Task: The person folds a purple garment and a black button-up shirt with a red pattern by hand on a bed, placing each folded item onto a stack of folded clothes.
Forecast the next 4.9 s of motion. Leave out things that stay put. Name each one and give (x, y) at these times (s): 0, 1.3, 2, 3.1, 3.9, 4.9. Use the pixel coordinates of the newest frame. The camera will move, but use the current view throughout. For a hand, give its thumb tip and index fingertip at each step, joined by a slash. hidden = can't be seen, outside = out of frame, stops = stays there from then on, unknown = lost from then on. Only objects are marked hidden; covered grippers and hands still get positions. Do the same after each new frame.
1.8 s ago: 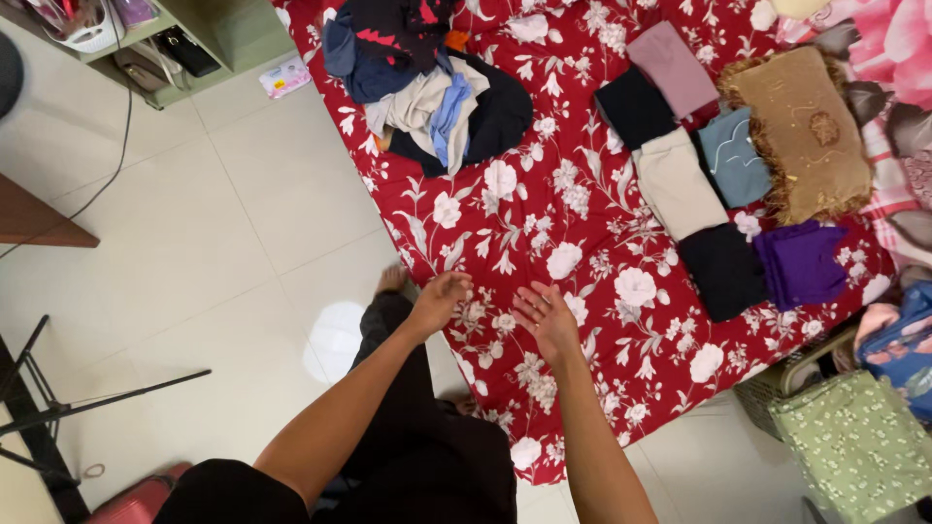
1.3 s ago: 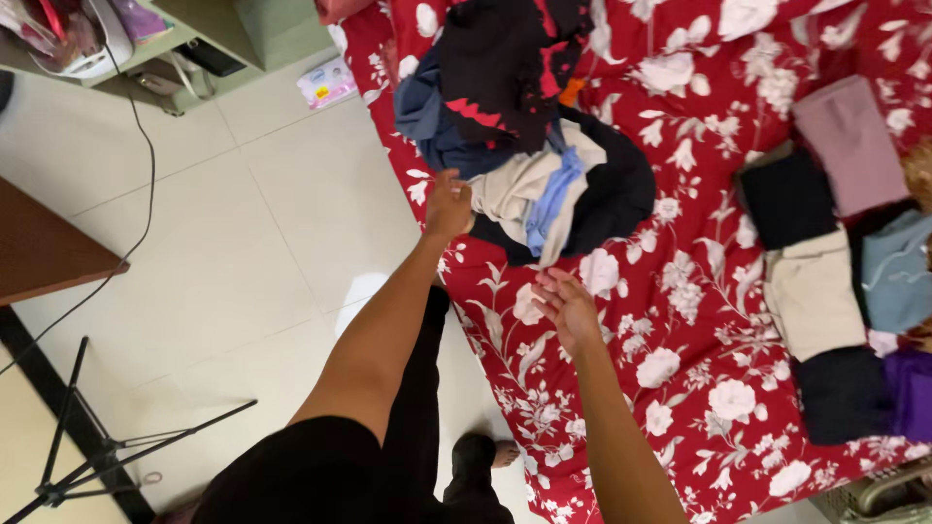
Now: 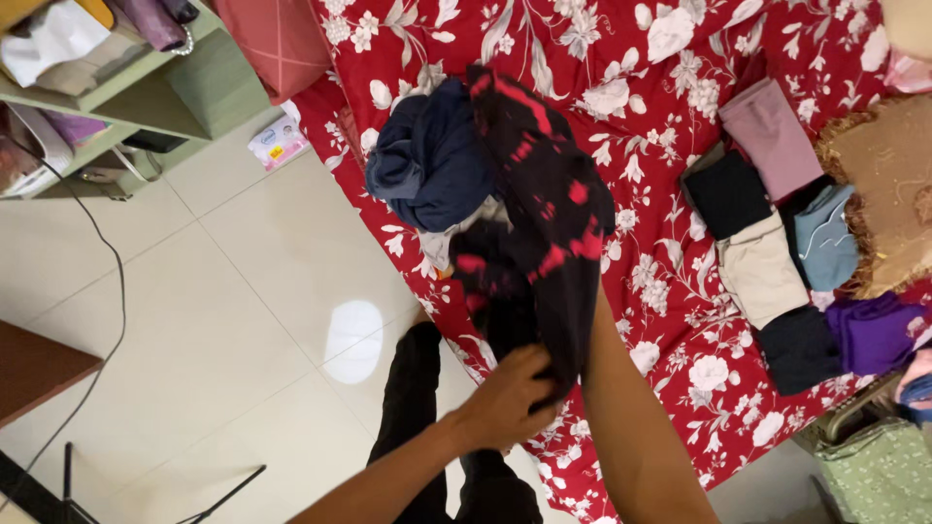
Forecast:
black button-up shirt with red pattern: (546, 218) outside (767, 481) outside outside outside
left hand: (548, 400)/(548, 382) outside/(735, 499) (653, 471)/(631, 453) outside outside outside
right hand: (578, 220)/(555, 211) outside outside outside outside outside

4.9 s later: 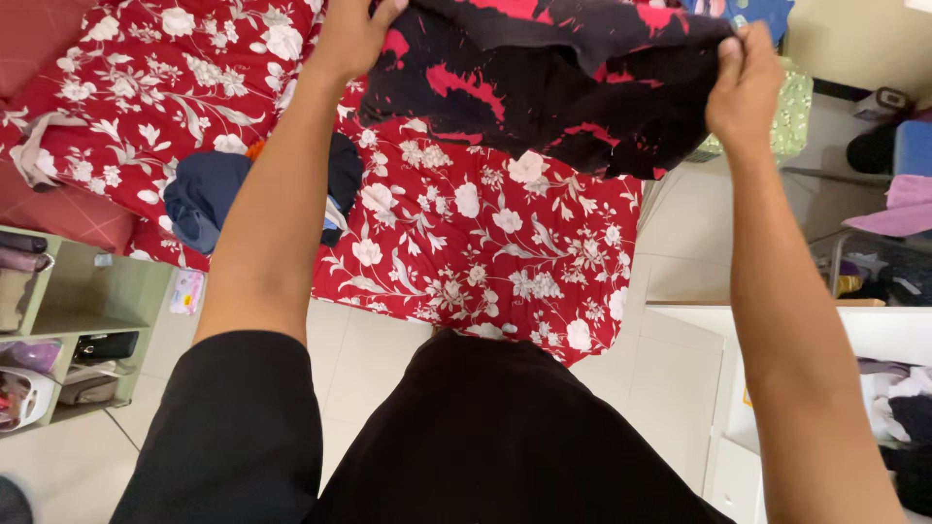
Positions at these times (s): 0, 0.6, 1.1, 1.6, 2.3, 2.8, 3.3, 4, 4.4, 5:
black button-up shirt with red pattern: (546, 84) (505, 211) (514, 187) (515, 205) (520, 201) (630, 155) (642, 137) (543, 164) (558, 180) (558, 187)
left hand: (398, 23)/outside (386, 140)/(365, 138) (429, 148)/(420, 145) (451, 276)/(440, 272) (466, 142)/(461, 138) (490, 96)/(486, 96) (544, 63)/(540, 60) (447, 163)/(429, 141) (469, 278)/(461, 279) (471, 295)/(463, 299)
right hand: (727, 51)/(726, 60) (640, 172)/(643, 182) (615, 155)/(613, 158) (564, 300)/(571, 302) (605, 178)/(615, 175) (728, 210)/(736, 204) (634, 254)/(632, 230) (494, 287)/(492, 274) (646, 248)/(658, 246) (602, 228)/(607, 206)

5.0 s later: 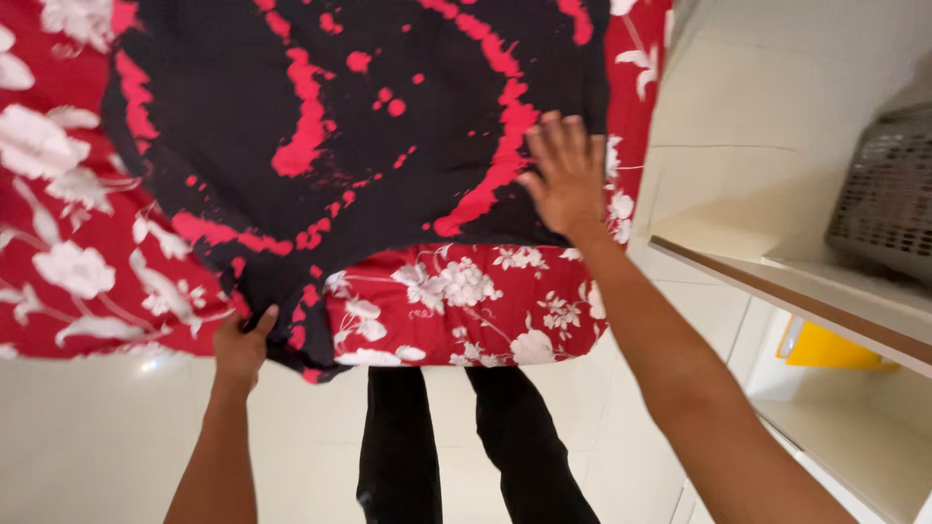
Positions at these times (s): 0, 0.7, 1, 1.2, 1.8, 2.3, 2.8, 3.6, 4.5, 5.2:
black button-up shirt with red pattern: (364, 109) (268, 36) (268, 36) (268, 36) (312, 104) (306, 62) (364, 62) (313, 47) (256, 28) (276, 60)
left hand: (273, 311)/(264, 313) (309, 107)/(277, 51) (223, 56)/(181, 44) (324, 199)/(297, 144) (288, 326)/(292, 335) (124, 86)/(160, 78) unknown
right hand: (521, 176)/(533, 127) (358, 127)/(336, 78) outside (455, 176)/(451, 133) (565, 231)/(570, 229) (587, 162)/(595, 150) (591, 86)/(597, 92) (591, 148)/(611, 124) (327, 94)/(312, 29) (494, 235)/(475, 193)

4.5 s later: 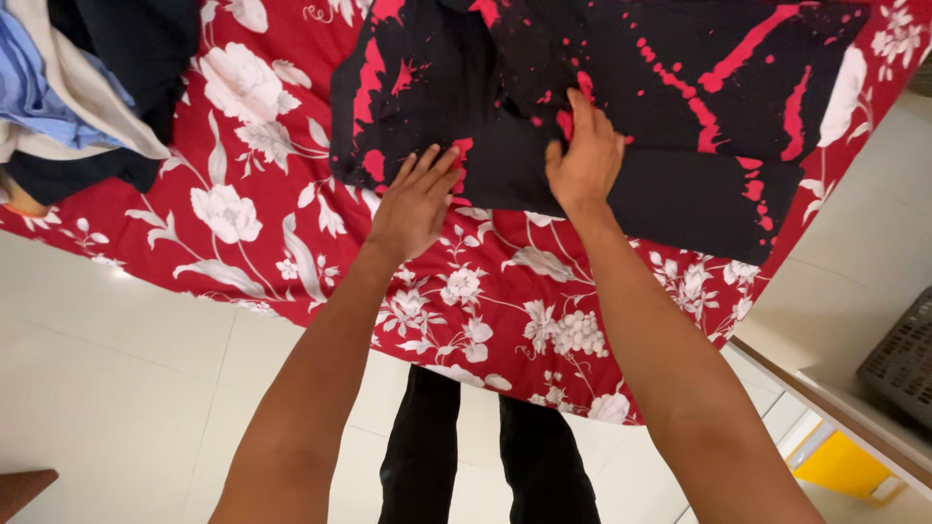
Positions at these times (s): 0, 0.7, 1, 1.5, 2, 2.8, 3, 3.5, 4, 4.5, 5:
black button-up shirt with red pattern: (568, 102) (565, 129) (577, 133) (574, 139) (572, 130) (562, 78) (571, 65) (574, 82) (561, 90) (554, 113) (520, 203)
left hand: (449, 196)/(456, 163) (409, 126)/(436, 142) (408, 145)/(423, 136) (424, 140)/(429, 151) (407, 146)/(428, 143) (408, 115)/(414, 110) (410, 115)/(403, 112) (504, 147)/(496, 77) (360, 127)/(347, 132) (340, 135)/(335, 133) (333, 135)/(299, 90)
right hand: (549, 149)/(570, 96) (686, 328)/(693, 291) (734, 288)/(731, 284) (640, 266)/(656, 277) (724, 237)/(731, 232) (671, 191)/(689, 189) (685, 182)/(711, 172) (608, 176)/(640, 124) (719, 216)/(740, 217) (720, 242)/(733, 225) (728, 234)/(749, 219)

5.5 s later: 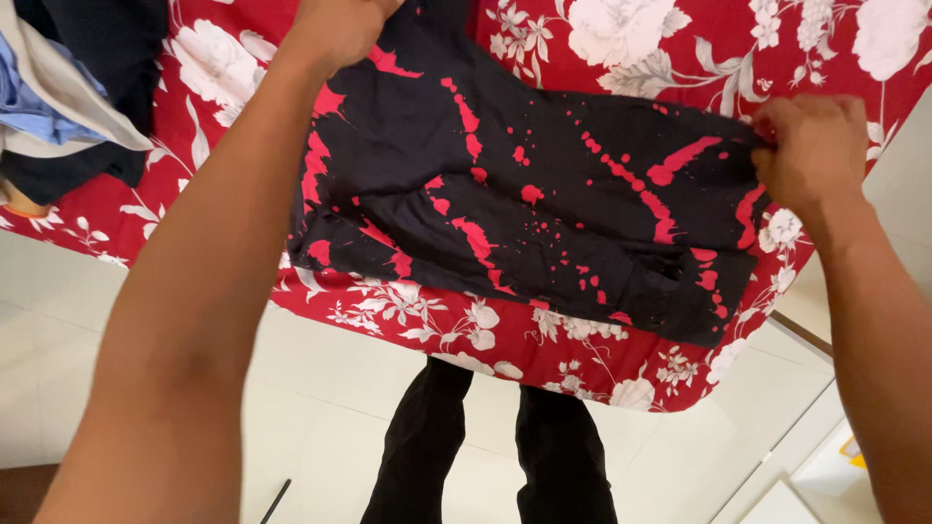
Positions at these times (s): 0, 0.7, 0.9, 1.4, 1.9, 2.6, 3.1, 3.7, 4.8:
black button-up shirt with red pattern: (524, 201) (526, 256) (523, 258) (521, 254) (547, 259) (500, 241) (492, 250) (531, 235) (524, 224)
right hand: (763, 152)/(768, 139) (723, 284)/(713, 271) (720, 296)/(710, 279) (707, 319)/(701, 290) (611, 240)/(645, 193) (499, 157)/(450, 123) (521, 383)/(516, 374) (394, 358)/(407, 332) (421, 384)/(420, 368)

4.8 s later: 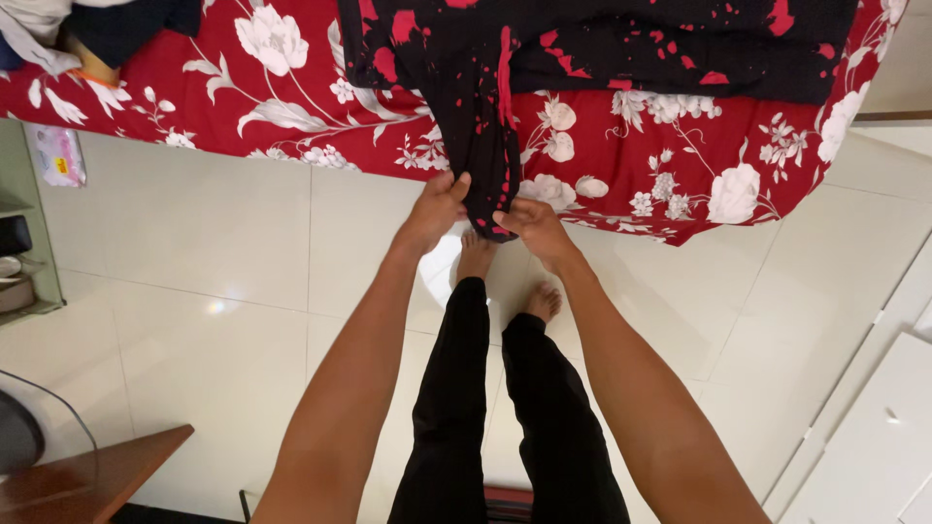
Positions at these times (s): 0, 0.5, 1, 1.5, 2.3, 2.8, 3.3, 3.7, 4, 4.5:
black button-up shirt with red pattern: (582, 29) (581, 22) (568, 29) (585, 43) (588, 59) (580, 56) (572, 74) (581, 40) (581, 40) (582, 65)
left hand: (466, 173)/(478, 181) (466, 153)/(473, 137) (440, 147)/(449, 102) (465, 192)/(498, 144) outside (509, 6)/outside (562, 15)/outside (576, 26)/outside outside (747, 14)/outside
right hand: (503, 212)/(498, 205) (456, 237)/(484, 217) (478, 254)/(492, 243) (542, 302)/(536, 265) (809, 2)/(809, 7) outside outside (629, 1)/outside outside (822, 29)/(831, 47)

